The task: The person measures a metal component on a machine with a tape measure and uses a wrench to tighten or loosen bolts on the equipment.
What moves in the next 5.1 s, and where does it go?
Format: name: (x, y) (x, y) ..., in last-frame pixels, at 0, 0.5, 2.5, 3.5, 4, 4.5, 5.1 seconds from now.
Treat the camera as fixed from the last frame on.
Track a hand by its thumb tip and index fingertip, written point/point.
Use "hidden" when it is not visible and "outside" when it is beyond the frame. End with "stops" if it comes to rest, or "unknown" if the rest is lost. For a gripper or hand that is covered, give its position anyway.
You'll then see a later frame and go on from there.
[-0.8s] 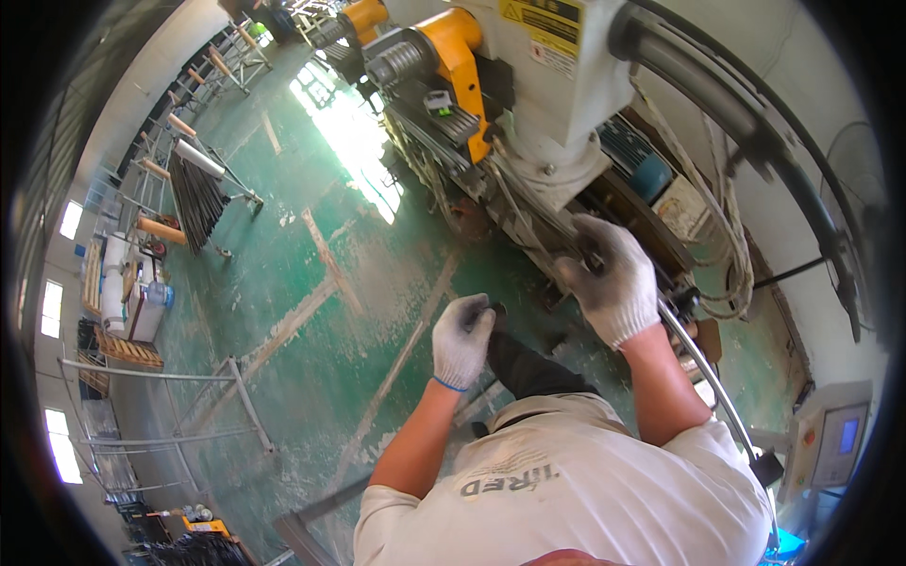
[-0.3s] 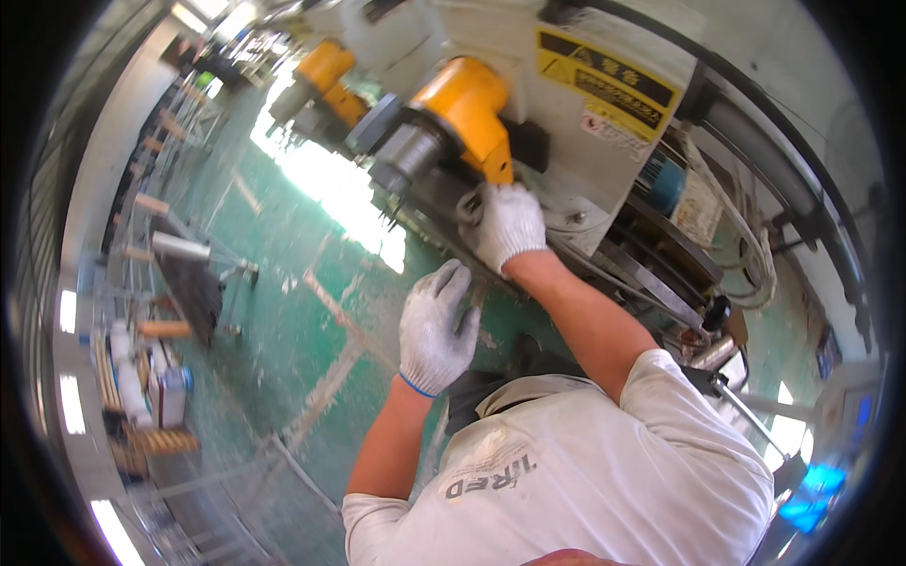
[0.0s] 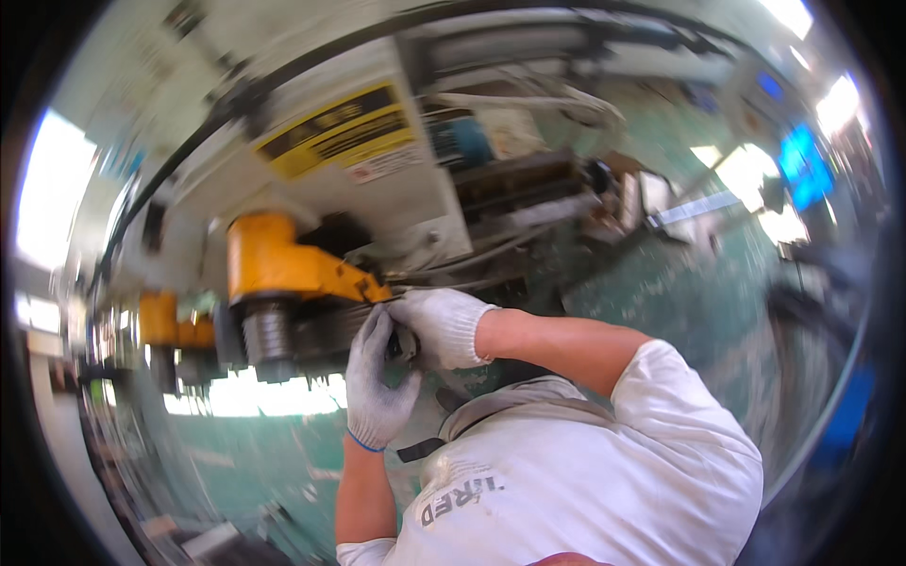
green and black tape measure: (402, 344) (443, 400) (329, 416) (306, 370) (312, 361) (305, 367) (304, 368)
left hand: (408, 371)/(388, 315) (453, 412)/(438, 345) (333, 383)/(329, 371) (319, 359)/(311, 359) stops
right hand: (414, 358)/(396, 326) (428, 403)/(445, 354) (675, 254)/(663, 254) (697, 227)/(692, 226) (700, 224)/(694, 219) stops

